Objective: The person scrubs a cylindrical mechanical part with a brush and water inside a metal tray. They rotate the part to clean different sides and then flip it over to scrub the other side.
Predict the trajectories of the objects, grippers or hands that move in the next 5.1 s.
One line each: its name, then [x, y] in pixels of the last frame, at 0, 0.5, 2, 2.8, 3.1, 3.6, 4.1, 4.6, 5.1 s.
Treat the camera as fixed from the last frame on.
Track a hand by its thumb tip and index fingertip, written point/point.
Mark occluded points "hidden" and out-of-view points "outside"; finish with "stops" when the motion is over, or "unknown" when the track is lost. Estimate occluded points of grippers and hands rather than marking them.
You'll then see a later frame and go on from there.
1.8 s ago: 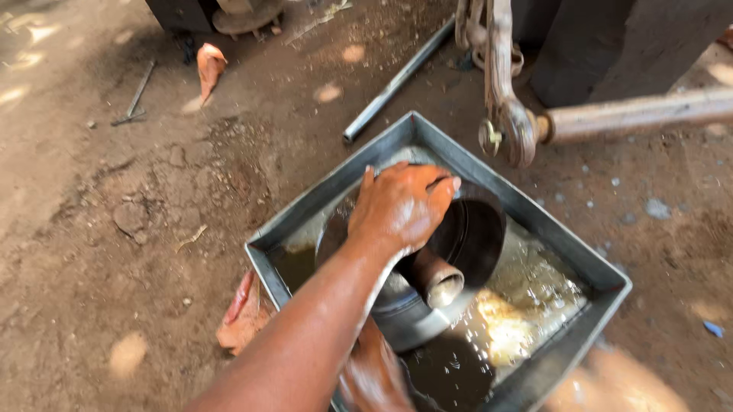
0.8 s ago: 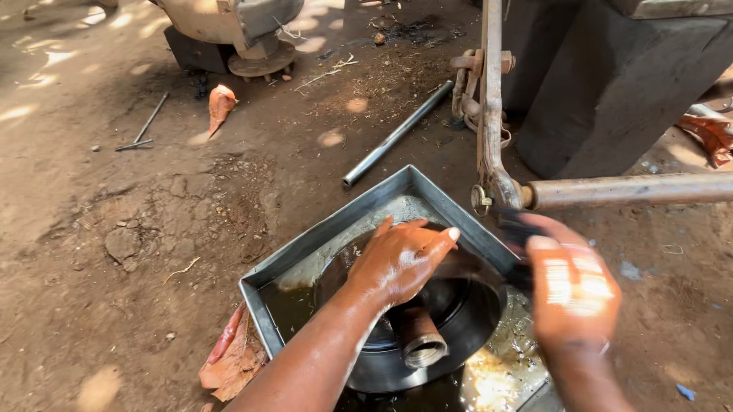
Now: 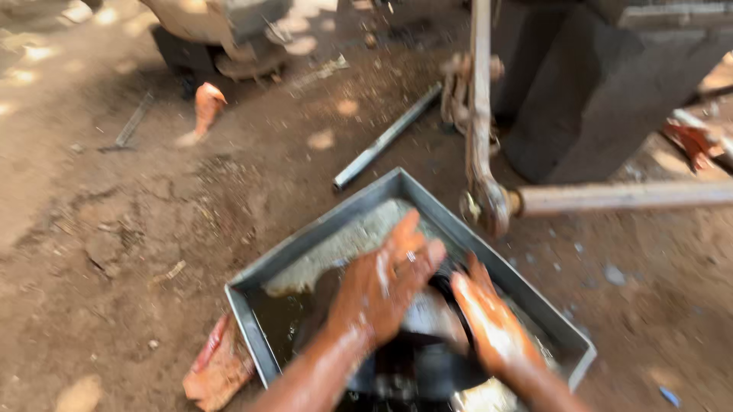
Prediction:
dark ribbed metal brake drum: [401, 332] [399, 327] [411, 326] [411, 333] [409, 344] [403, 321] [400, 315] [403, 331] [405, 349]
black scrubbing rag: [447, 280] [461, 283] [437, 263] [403, 288] [405, 307] [410, 245] [388, 239] stops
left hand: [439, 249]/[411, 213] [467, 262]/[445, 224] [407, 208]/[377, 185] [377, 195]/[393, 204] [384, 196]/[391, 210] [386, 216]/[364, 219] [364, 191]/[374, 229] [335, 234]/[357, 238] [361, 224]/[388, 244]
right hand: [452, 291]/[443, 266] [478, 291]/[467, 266] [416, 181]/[438, 208] [397, 283]/[396, 224] [388, 354]/[405, 271] [398, 229]/[408, 219] [385, 232]/[395, 208] [374, 260]/[365, 229] [377, 252]/[367, 218]

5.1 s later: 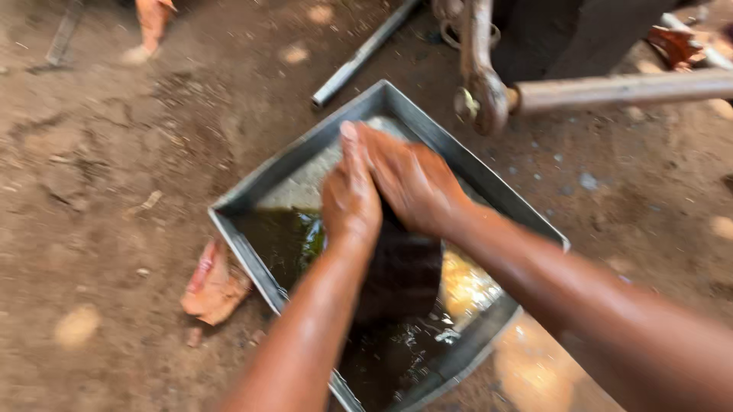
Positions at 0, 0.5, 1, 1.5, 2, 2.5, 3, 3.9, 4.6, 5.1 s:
dark ribbed metal brake drum: [395, 257] [402, 238] [402, 229] [380, 229] [379, 234] [366, 262] [349, 248] [310, 287] [325, 281] [326, 295]
black scrubbing rag: [375, 151] [376, 155] [410, 140] [461, 270] [444, 271] stops
left hand: [349, 133]/[374, 160] [360, 150]/[367, 166] [388, 159]/[349, 161] [377, 165]/[355, 156] [380, 170]/[344, 160] [352, 200]/[321, 179] [336, 199]/[312, 186] [202, 283]/[221, 258] [224, 293]/[261, 285] [315, 251]/[299, 226]
right hand: [367, 162]/[354, 128] [382, 159]/[376, 138] [414, 131]/[410, 126] [464, 252]/[472, 245] [432, 283]/[447, 251] [392, 253]/[385, 228] [350, 207]/[396, 190] [261, 314]/[299, 292] [267, 368]/[297, 349] [437, 288]/[450, 282]

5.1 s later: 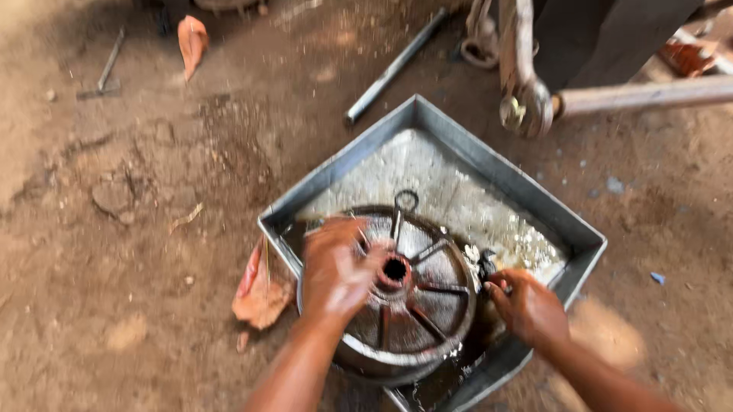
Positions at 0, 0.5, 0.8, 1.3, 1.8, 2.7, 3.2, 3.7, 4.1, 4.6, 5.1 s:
black scrubbing rag: [489, 270] [473, 278] [475, 275] [474, 276] [478, 276] [481, 275] [490, 268] stops
left hand: [376, 249]/[357, 228] [405, 296]/[392, 282] [394, 291]/[382, 282] [395, 289]/[389, 282] [391, 294]/[381, 279] [397, 288]/[387, 279] [393, 286]/[386, 278] [393, 286]/[389, 271] [411, 293]/[386, 280] [403, 283]/[391, 275] [405, 285]/[393, 274]
right hand: [485, 286]/[494, 281] [463, 310]/[472, 294] [462, 306]/[465, 294] [462, 303]/[472, 293] [466, 302]/[478, 290] [468, 300]/[478, 292] [406, 275]/[402, 250] [401, 283]/[403, 281] [387, 292]/[396, 279] [393, 283]/[402, 272] [396, 283]/[402, 271]

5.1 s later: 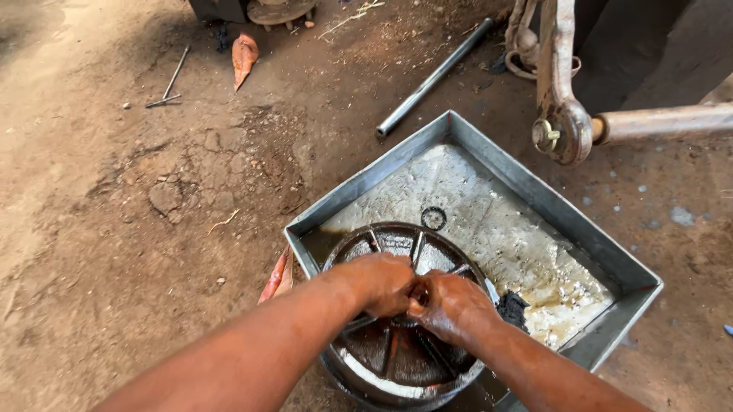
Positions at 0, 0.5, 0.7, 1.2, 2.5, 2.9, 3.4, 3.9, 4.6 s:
black scrubbing rag: [512, 309] [512, 309] [512, 309] [512, 309] [507, 335] [507, 351] [497, 362] [472, 406] hidden
left hand: [413, 311]/[403, 297] [402, 300]/[404, 298] [403, 308]/[396, 298] [403, 300]/[399, 294] [409, 322]/[396, 284] [408, 332]/[400, 290] [417, 329]/[394, 297] [410, 318]/[400, 314] [388, 275]/[381, 276]
right hand: [404, 308]/[414, 295] [413, 307]/[416, 296] [411, 309]/[424, 312] [411, 303]/[408, 303] [501, 368]/[506, 329] [494, 377]/[507, 338] [485, 387]/[500, 345] [470, 411]/[469, 381] [466, 390]/[475, 382]

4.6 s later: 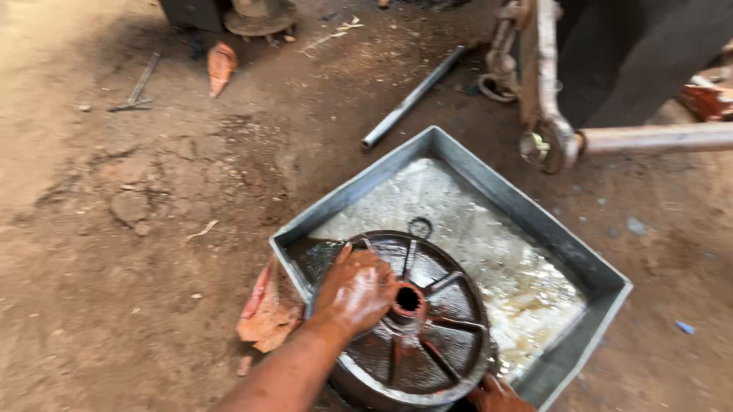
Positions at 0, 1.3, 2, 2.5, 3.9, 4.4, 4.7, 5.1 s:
dark ribbed metal brake drum: [400, 319] [407, 298] [389, 304] [394, 303] [397, 318] stops
black scrubbing rag: hidden [443, 304] [443, 320] [429, 311] [450, 339] [440, 289] [445, 291] [437, 293]
left hand: [393, 273]/[384, 275] [419, 286]/[403, 274] [407, 301]/[399, 269] [406, 302]/[385, 267] [409, 316]/[384, 276] stops
right hand: [464, 382]/[470, 374] [435, 292]/[441, 288] [464, 345]/[463, 340] [436, 321]/[426, 297] [459, 334]/[451, 320] [452, 295]/[451, 278] [453, 290]/[443, 273] [452, 290]/[448, 287]

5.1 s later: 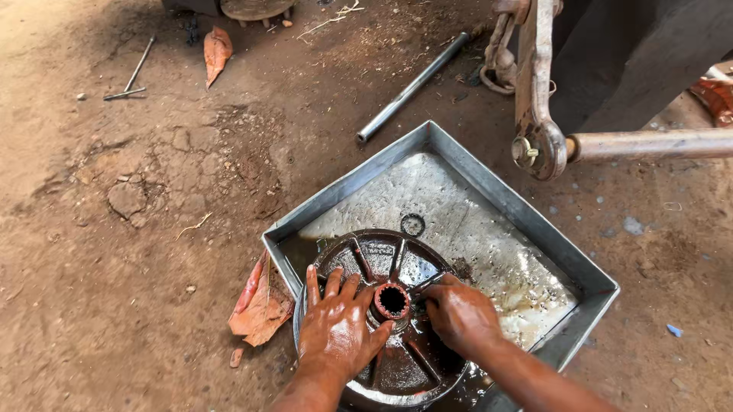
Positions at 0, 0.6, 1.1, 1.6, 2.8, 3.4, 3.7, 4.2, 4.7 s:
dark ribbed metal brake drum: [384, 320] [386, 321] [388, 314] [385, 318] [386, 311] [387, 307] [385, 309] [382, 308] [387, 302]
black scrubbing rag: [424, 300] [439, 291] [465, 300] [453, 308] [399, 272] [364, 244] [374, 268] [370, 248] [362, 233]
right hand: [440, 296]/[436, 292] [453, 289]/[454, 273] [458, 303]/[460, 290] [469, 325]/[467, 315] [412, 279]/[412, 264] [381, 247]/[381, 237] [394, 269]/[388, 272] [384, 248]/[375, 229] [367, 232]/[360, 225]

